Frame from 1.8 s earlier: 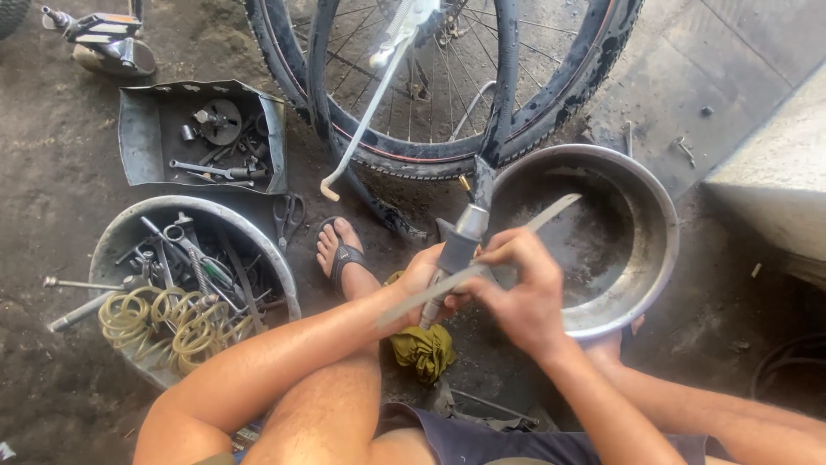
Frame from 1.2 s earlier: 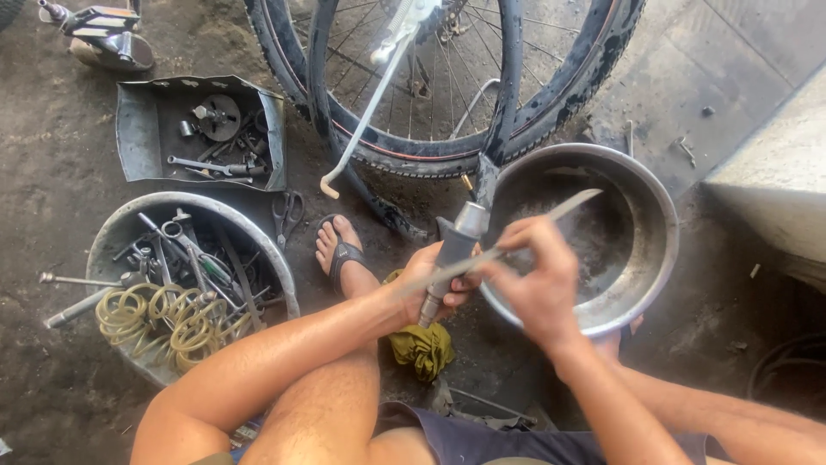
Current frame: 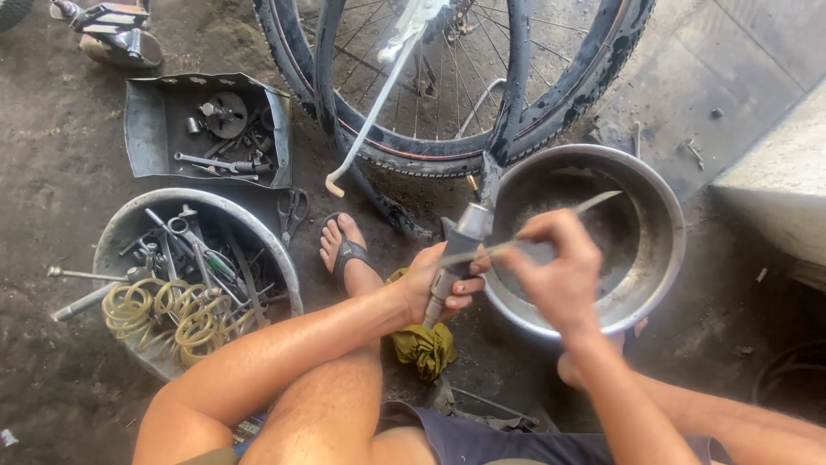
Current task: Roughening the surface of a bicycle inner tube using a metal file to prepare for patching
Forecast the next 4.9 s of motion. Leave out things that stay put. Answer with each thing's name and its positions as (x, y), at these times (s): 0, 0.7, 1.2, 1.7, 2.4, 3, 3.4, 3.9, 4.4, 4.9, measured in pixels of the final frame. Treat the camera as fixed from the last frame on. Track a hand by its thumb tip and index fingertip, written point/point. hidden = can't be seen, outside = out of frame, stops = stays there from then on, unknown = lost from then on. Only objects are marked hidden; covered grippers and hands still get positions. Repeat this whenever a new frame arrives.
thin metal file blade: (523, 238) (497, 249) (539, 227) (497, 247) (537, 230) (528, 228) (534, 227) (521, 233) (508, 248) (538, 222)
left hand: (460, 242)/(468, 253) (455, 214)/(468, 251) (449, 209)/(463, 247) stops
right hand: (493, 251)/(523, 238) (457, 277)/(488, 256) (505, 240)/(540, 224) (453, 274)/(486, 255) (492, 246)/(524, 232) (487, 245)/(520, 230) (499, 236)/(532, 224) (482, 248)/(514, 233) (462, 268)/(492, 248) (507, 232)/(537, 220)

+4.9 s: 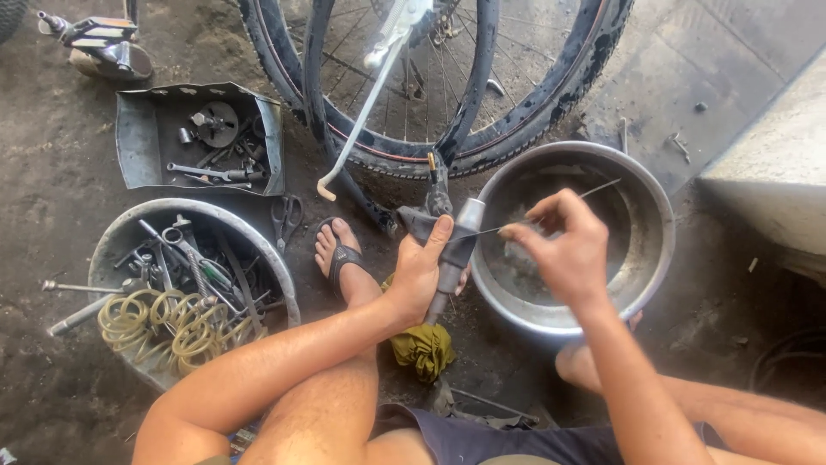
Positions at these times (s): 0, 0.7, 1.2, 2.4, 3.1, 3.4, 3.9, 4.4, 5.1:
thin metal file blade: (532, 221) (505, 242) (525, 223) (527, 226) (517, 235) (523, 230) (498, 241) (499, 245) (493, 250)
left hand: (443, 215)/(454, 247) (442, 213)/(453, 247) (438, 212)/(450, 254) (443, 216)/(468, 261) (452, 236)/(476, 249) (455, 246)/(465, 249) (455, 254)/(462, 255) (451, 242)/(469, 248) (453, 247)/(460, 260)
right hand: (502, 232)/(531, 219) (463, 256)/(492, 240) (502, 232)/(532, 219) (499, 237)/(527, 221) (494, 244)/(517, 233) (493, 243)/(519, 229) (465, 266)/(493, 245) (464, 262)/(494, 241) (452, 281)/(482, 257)

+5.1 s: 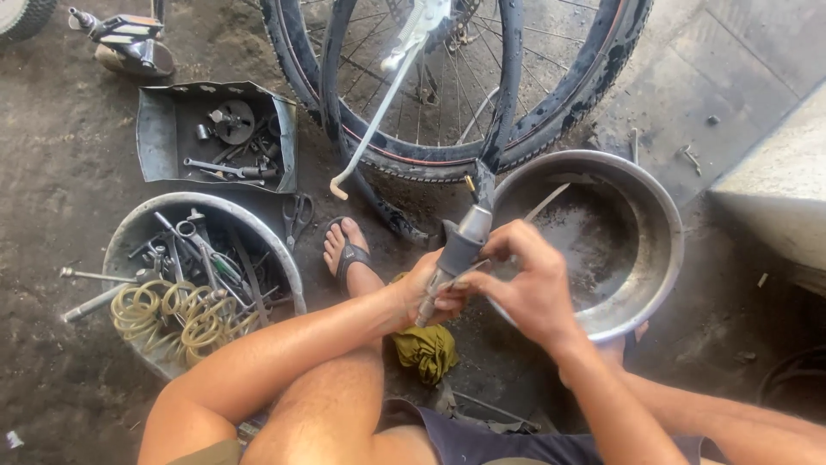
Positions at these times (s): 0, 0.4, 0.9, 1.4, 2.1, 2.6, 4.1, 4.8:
thin metal file blade: (497, 251) (517, 234) (481, 262) (526, 229) (478, 263) (527, 228) (527, 224) (515, 235)
left hand: (457, 248)/(465, 262) (459, 249)/(470, 254) (450, 223)/(471, 257) (447, 214)/(466, 250) (448, 221)/(458, 254) (449, 217)/(456, 252) (450, 221)/(457, 257) (439, 212)/(455, 259)
right hand: (457, 280)/(486, 257) (484, 246)/(516, 231) (455, 281)/(485, 260) (495, 242)/(526, 229) (448, 278)/(482, 259) (493, 239)/(524, 227) (503, 236)/(530, 225) (485, 245)/(507, 235)

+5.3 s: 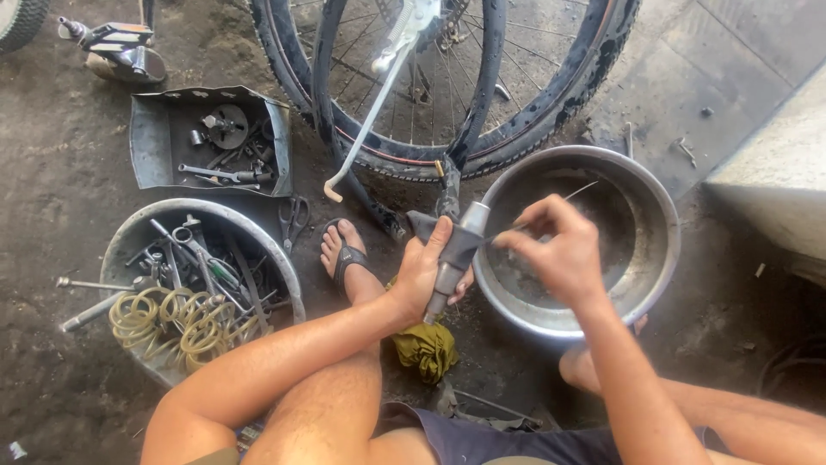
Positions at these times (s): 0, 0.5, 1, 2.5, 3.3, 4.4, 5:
thin metal file blade: (519, 229) (494, 249) (516, 231) (522, 231) (488, 248) (526, 223) (525, 225)
left hand: (440, 212)/(457, 253) (443, 214)/(460, 255) (443, 214)/(471, 255) (455, 246)/(471, 252) (446, 232)/(460, 251) (448, 210)/(454, 253) (445, 213)/(456, 258)
right hand: (497, 241)/(521, 225) (456, 274)/(484, 253) (493, 243)/(518, 228) (498, 242)/(524, 227) (457, 269)/(484, 254) (499, 232)/(528, 217) (487, 240)/(517, 223)

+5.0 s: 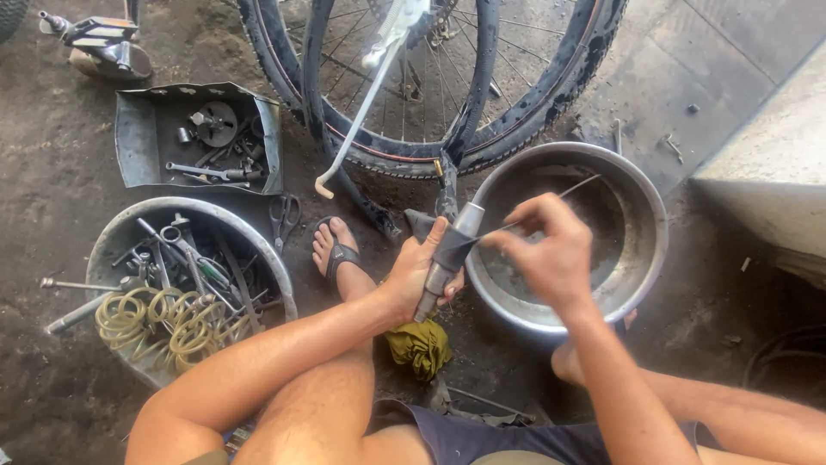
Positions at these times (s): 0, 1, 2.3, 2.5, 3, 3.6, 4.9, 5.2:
thin metal file blade: (519, 222) (527, 222) (550, 210) (548, 201) (541, 220) (539, 217) (520, 226) (524, 224)
left hand: (438, 212)/(450, 256) (443, 216)/(450, 252) (427, 214)/(450, 250) (433, 213)/(471, 246) (451, 218)/(484, 250) (440, 225)/(471, 249) (438, 225)/(454, 252) (439, 222)/(452, 252)
right hand: (481, 238)/(510, 221) (490, 236)/(521, 220) (520, 216)/(547, 208) (542, 203)/(559, 203) (511, 231)/(539, 218) (496, 235)/(533, 223) (487, 236)/(524, 224) (493, 233)/(528, 222)

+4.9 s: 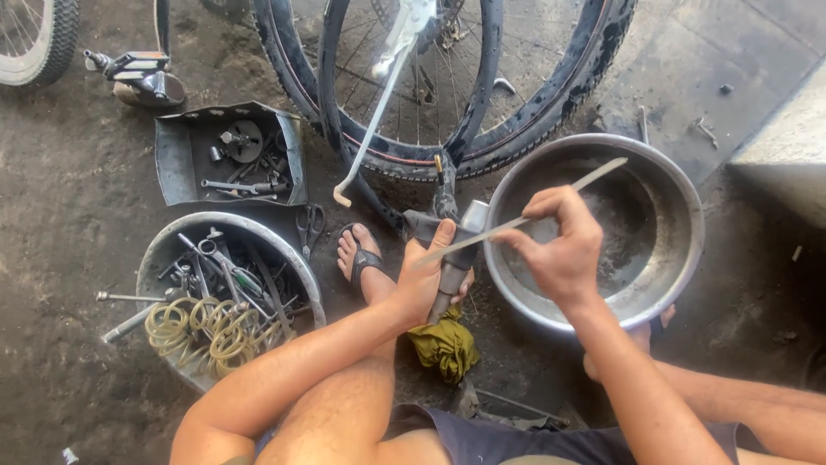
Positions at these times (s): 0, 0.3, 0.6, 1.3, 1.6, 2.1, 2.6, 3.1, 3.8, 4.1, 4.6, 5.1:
thin metal file blade: (523, 220) (527, 217) (524, 217) (490, 237) (486, 243) (498, 233) (522, 220) (513, 228) (494, 240) (494, 243) (519, 219) (503, 231)
right hand: (489, 232)/(528, 217) (494, 228)/(532, 215) (492, 232)/(529, 215) (461, 255)/(498, 238) (461, 258)/(495, 241) (470, 249)/(504, 232) (478, 241)/(511, 221) (461, 256)/(497, 236) (448, 282)/(483, 251) (454, 273)/(488, 248) (492, 231)/(522, 216) (470, 255)/(501, 231)

